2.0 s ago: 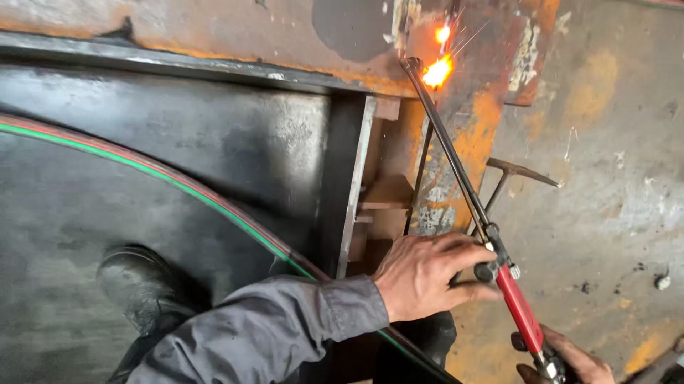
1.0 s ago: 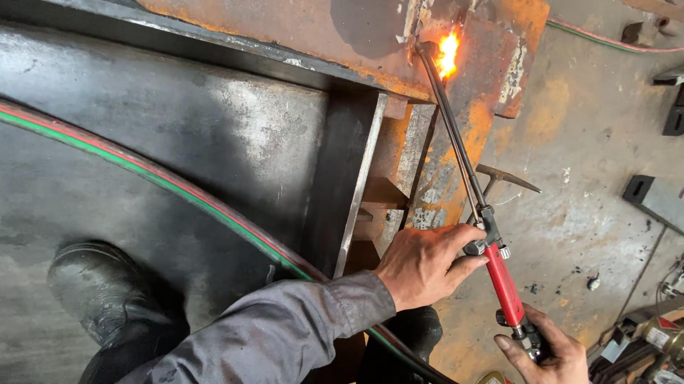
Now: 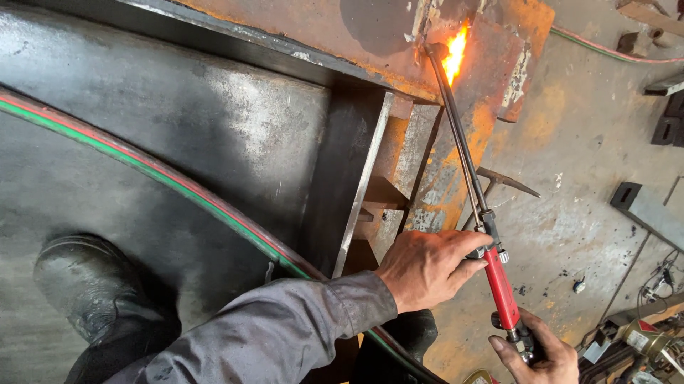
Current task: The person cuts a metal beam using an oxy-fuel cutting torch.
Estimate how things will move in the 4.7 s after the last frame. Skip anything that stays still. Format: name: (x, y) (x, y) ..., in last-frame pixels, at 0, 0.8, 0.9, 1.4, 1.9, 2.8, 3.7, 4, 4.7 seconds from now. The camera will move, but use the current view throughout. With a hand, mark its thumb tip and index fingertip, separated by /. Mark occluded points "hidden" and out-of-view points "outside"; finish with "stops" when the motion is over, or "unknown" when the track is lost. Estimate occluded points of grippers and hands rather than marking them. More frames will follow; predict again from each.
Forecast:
left hand: (483, 268)/(484, 242) (483, 268)/(473, 245) (484, 268)/(474, 245) (482, 268)/(474, 244) (483, 268)/(473, 244) (484, 266)/(472, 244) (476, 265)/(476, 244) (478, 266)/(475, 244) (482, 267)/(469, 246)

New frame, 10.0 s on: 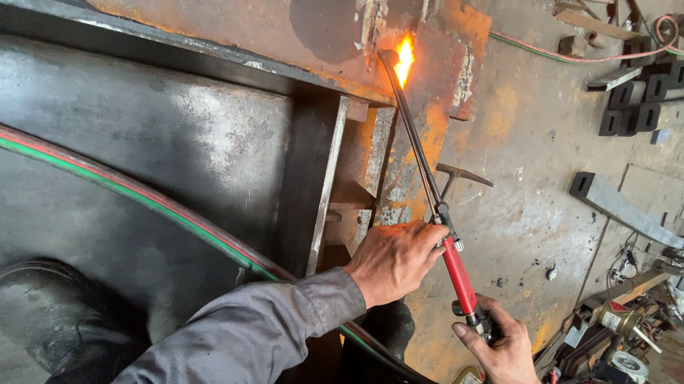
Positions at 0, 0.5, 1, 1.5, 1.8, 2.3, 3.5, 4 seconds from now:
left hand: (441, 253)/(440, 232) (439, 250)/(440, 229) (444, 251)/(428, 233) (440, 251)/(425, 236) (441, 253)/(426, 235) (441, 254)/(424, 239) (443, 255)/(429, 237) (443, 253)/(429, 233)

